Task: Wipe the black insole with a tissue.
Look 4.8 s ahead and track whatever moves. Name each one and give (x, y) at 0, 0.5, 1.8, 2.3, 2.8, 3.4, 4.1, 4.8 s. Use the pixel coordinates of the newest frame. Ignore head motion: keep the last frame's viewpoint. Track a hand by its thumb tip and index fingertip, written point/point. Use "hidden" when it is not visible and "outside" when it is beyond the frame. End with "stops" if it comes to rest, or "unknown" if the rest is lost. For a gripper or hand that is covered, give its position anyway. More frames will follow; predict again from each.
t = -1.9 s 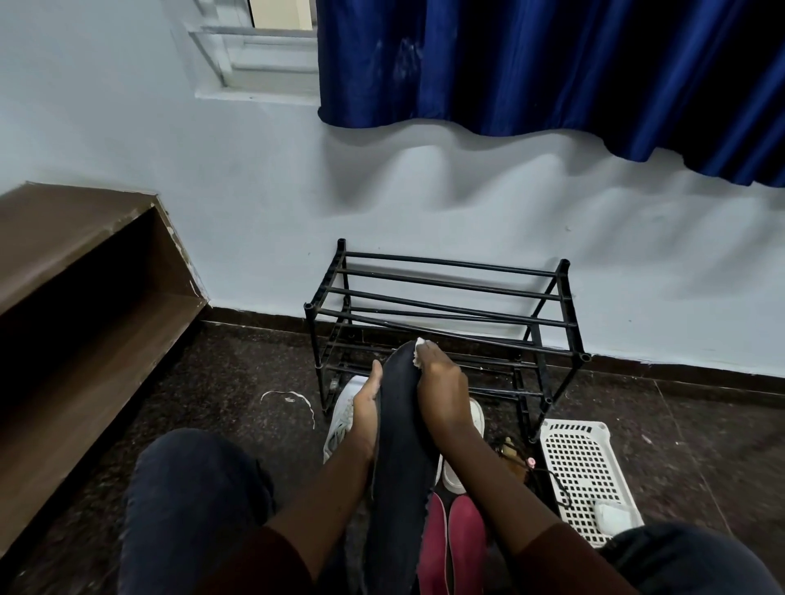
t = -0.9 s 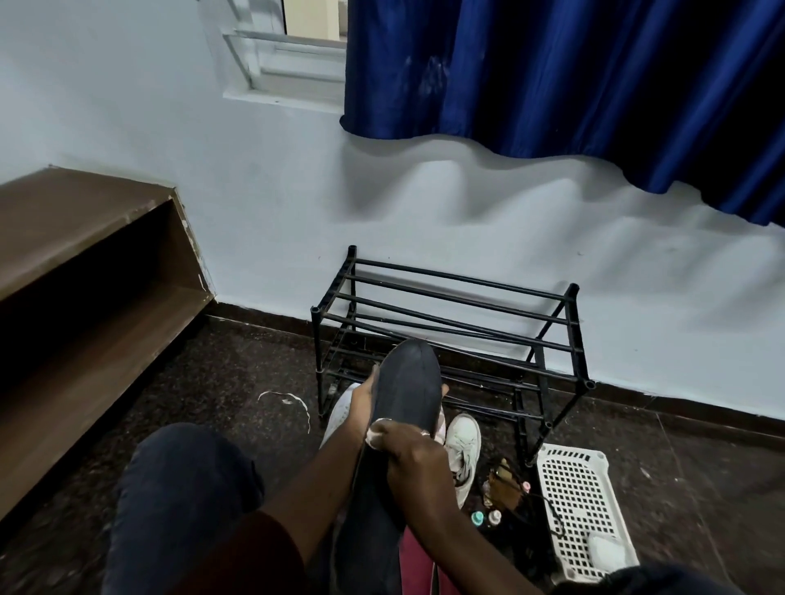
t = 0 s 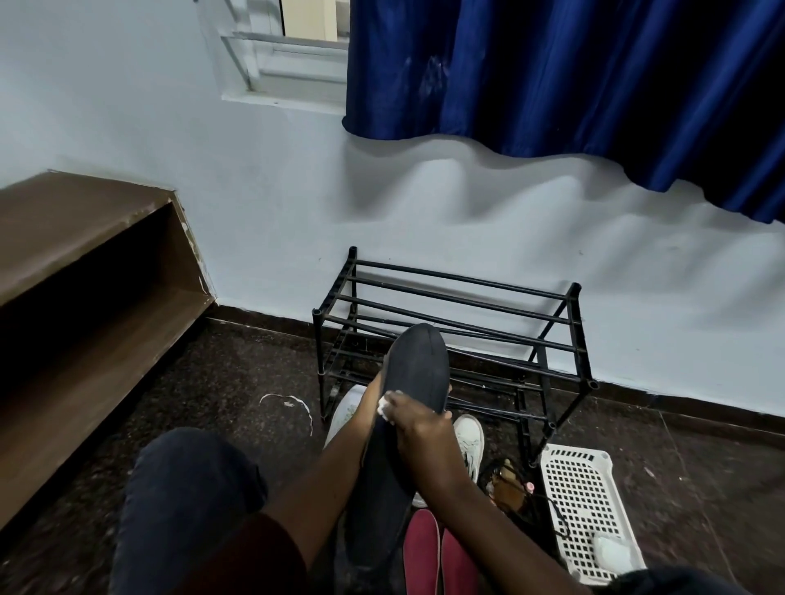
black insole: (388, 451) (391, 455) (399, 445) (393, 399) (383, 436) (398, 440) stops
crumpled white tissue: (385, 406) (396, 351) (393, 356) (369, 421) (385, 361) (417, 318) (421, 317) (424, 313)
left hand: (391, 351)/(406, 370) (403, 349)/(428, 356) (428, 363)/(417, 363) (388, 364)/(398, 369) (382, 326)/(423, 349) (385, 348)/(428, 357) (397, 355)/(429, 363) (395, 353)/(428, 358)
right hand: (389, 427)/(380, 410) (411, 366)/(394, 353) (404, 370)/(390, 361) (378, 430)/(364, 427) (407, 384)/(383, 355) (429, 338)/(422, 318) (425, 338)/(421, 326) (428, 343)/(422, 330)

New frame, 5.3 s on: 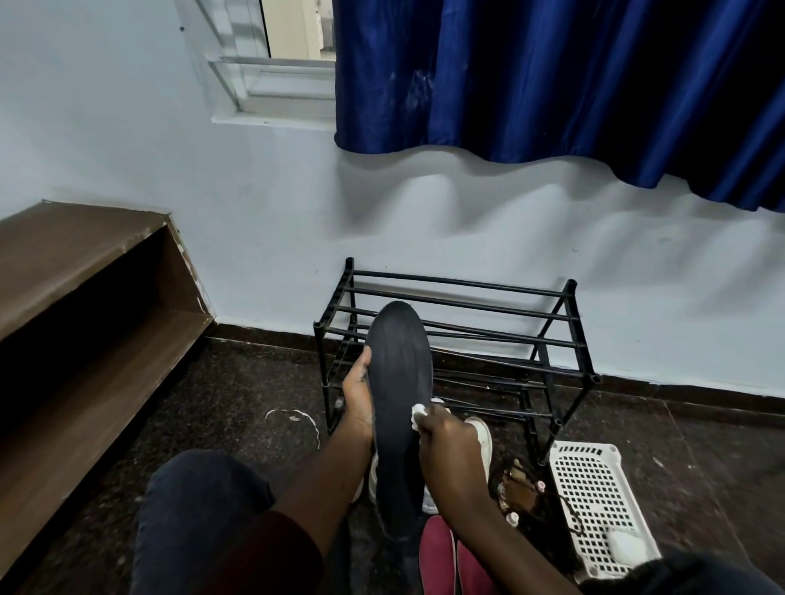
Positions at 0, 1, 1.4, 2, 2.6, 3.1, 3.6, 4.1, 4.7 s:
black insole: (397, 415) (412, 400) (407, 368) (413, 373) (419, 371) (420, 368) (411, 365) (416, 365) (425, 391)
crumpled white tissue: (418, 415) (436, 387) (408, 395) (393, 393) (398, 392) (417, 384) (401, 443) (410, 402) (422, 349)
left hand: (371, 349)/(407, 353) (373, 342)/(423, 357) (377, 357)/(436, 374) (383, 355)/(439, 371) (394, 356)/(441, 375) (407, 354)/(447, 372) (380, 354)/(427, 362) (384, 357)/(432, 369) (413, 373)/(454, 382)
right hand: (426, 437)/(415, 442) (438, 401)/(431, 388) (414, 425)/(400, 416) (402, 408)/(392, 413) (412, 403)/(396, 393) (424, 399)/(420, 388) (416, 475)/(395, 445) (415, 416)/(403, 405) (433, 363)/(421, 358)

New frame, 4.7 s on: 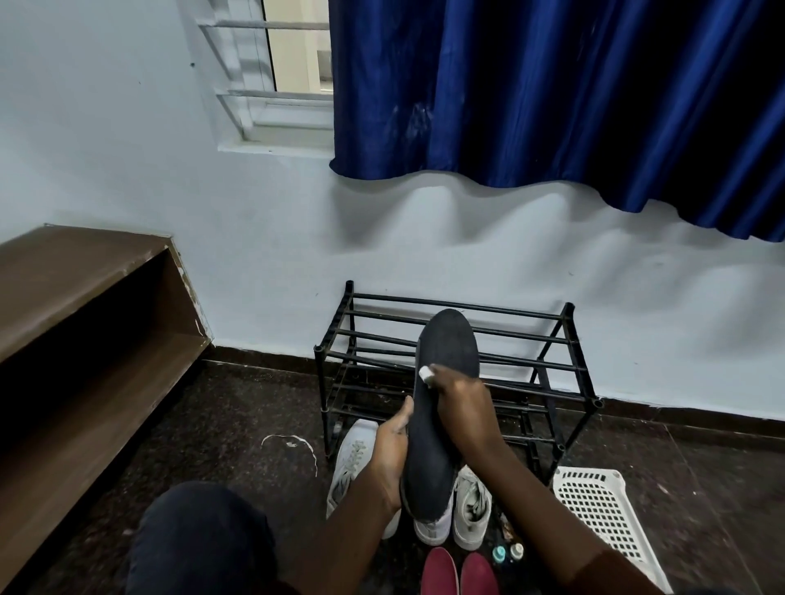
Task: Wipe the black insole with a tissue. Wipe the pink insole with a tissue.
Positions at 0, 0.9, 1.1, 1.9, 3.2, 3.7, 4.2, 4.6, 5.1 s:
black insole: (429, 417) (432, 418) (424, 400) (395, 557) (388, 577) stops
pink insole: (439, 575) (439, 575) (439, 575) (439, 575) (441, 569) (451, 580) (454, 528) (462, 443) (453, 392)
crumpled white tissue: (426, 374) (444, 337) (404, 440) (419, 546) outside outside (448, 564) (423, 429) (423, 426)
left hand: (417, 399)/(458, 408) (414, 396)/(454, 416) (397, 386)/(440, 408) (378, 554)/(386, 544) outside outside (422, 531)/(446, 536) (432, 427)/(472, 425) (435, 387)/(470, 385)
right hand: (437, 388)/(425, 384) (458, 349)/(444, 348) (413, 454)/(400, 440) (426, 544)/(413, 535) outside outside (456, 565)/(441, 555) (432, 459)/(423, 453) (436, 434)/(428, 441)

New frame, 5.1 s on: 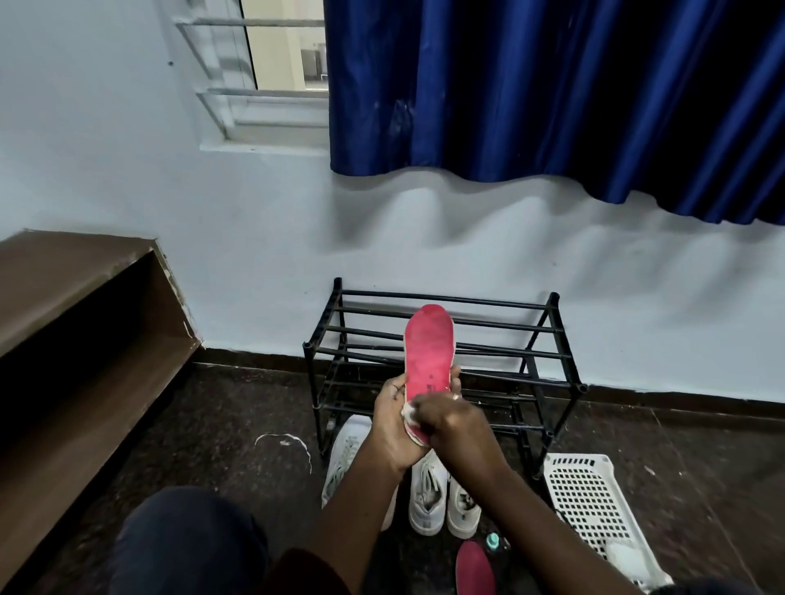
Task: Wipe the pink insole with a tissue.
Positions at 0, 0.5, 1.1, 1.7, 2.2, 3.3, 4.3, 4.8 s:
pink insole: (428, 372) (424, 345) (410, 343) (413, 344) (404, 330) (411, 336) (412, 363) (420, 358)
crumpled white tissue: (410, 413) (410, 405) (408, 411) (401, 407) (399, 389) (416, 358) (402, 423) (397, 412)
left hand: (421, 376)/(456, 373) (414, 353)/(452, 350) (402, 345)/(436, 338) (392, 336)/(441, 343) (391, 330)/(431, 332) (408, 350)/(438, 343) (397, 352)/(438, 352) (402, 357)/(441, 362)
right hand: (423, 421)/(415, 428) (434, 416)/(411, 409) (434, 425)/(408, 412) (426, 422)/(403, 414) (416, 414)/(401, 403) (429, 372)/(412, 367) (426, 434)/(403, 430) (409, 418)/(402, 424)

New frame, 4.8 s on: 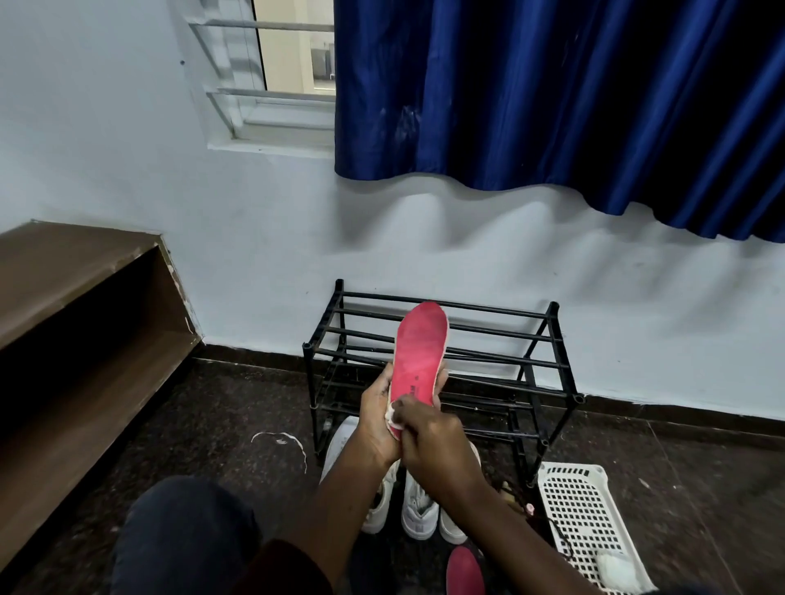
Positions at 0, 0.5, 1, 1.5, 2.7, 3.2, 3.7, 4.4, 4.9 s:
pink insole: (416, 367) (417, 366) (416, 378) (404, 405) (393, 389) (391, 399) (398, 409) (396, 407) (391, 402)
crumpled white tissue: (392, 416) (408, 368) (414, 357) (390, 381) (381, 416) (384, 375) (389, 364) (383, 376) (384, 431)
left hand: (399, 362)/(438, 368) (408, 367)/(432, 372) (401, 370)/(426, 373) (397, 370)/(425, 376) (377, 352)/(415, 374) (379, 361)/(415, 371) (381, 370)/(417, 373) (371, 366)/(419, 372) (358, 366)/(424, 383)
right hand: (404, 423)/(396, 429) (419, 369)/(425, 345) (430, 352)/(428, 320) (404, 373)/(403, 346) (396, 410)/(393, 389) (395, 367)/(398, 351) (403, 358)/(401, 340) (400, 373)/(400, 354) (398, 426)/(396, 408)

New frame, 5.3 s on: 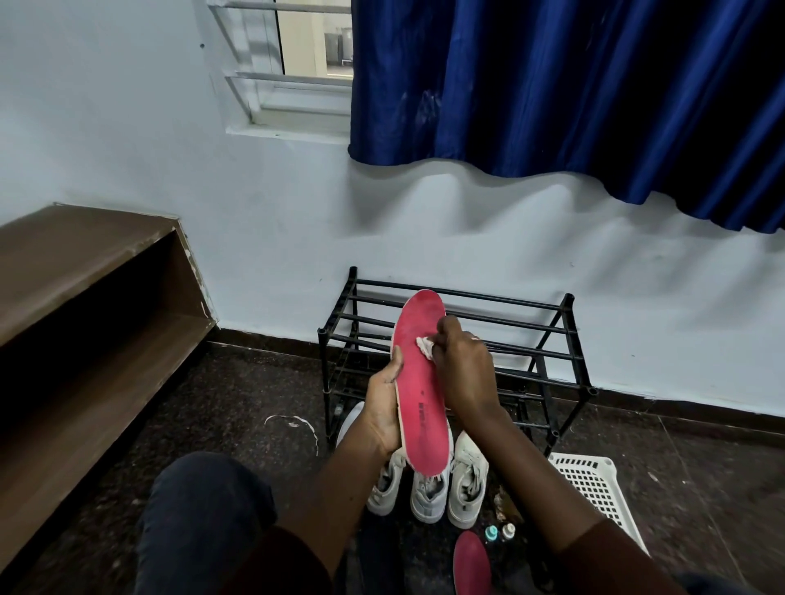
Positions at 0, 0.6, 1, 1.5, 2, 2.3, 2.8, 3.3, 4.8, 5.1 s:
pink insole: (420, 383) (412, 377) (411, 379) (420, 403) (409, 415) (409, 416) (416, 425) (414, 432) (410, 436) (427, 429)
crumpled white tissue: (426, 346) (422, 380) (410, 394) (419, 374) (400, 401) (403, 381) (412, 371) (404, 420) (402, 416) (437, 362)
left hand: (402, 348)/(441, 359) (394, 350)/(441, 364) (391, 356)/(433, 372) (417, 347)/(451, 367) (395, 353)/(441, 372) (406, 353)/(438, 365) (414, 372)/(434, 385) (396, 357)/(448, 384) (396, 358)/(452, 378) (402, 358)/(450, 373)
right hand: (439, 343)/(437, 328) (426, 380)/(414, 378) (422, 389)/(405, 383) (427, 377)/(413, 376) (406, 400)/(396, 392) (411, 379)/(396, 376) (420, 372)/(407, 373) (414, 413)/(398, 405) (411, 416)/(404, 419) (445, 371)/(439, 367)

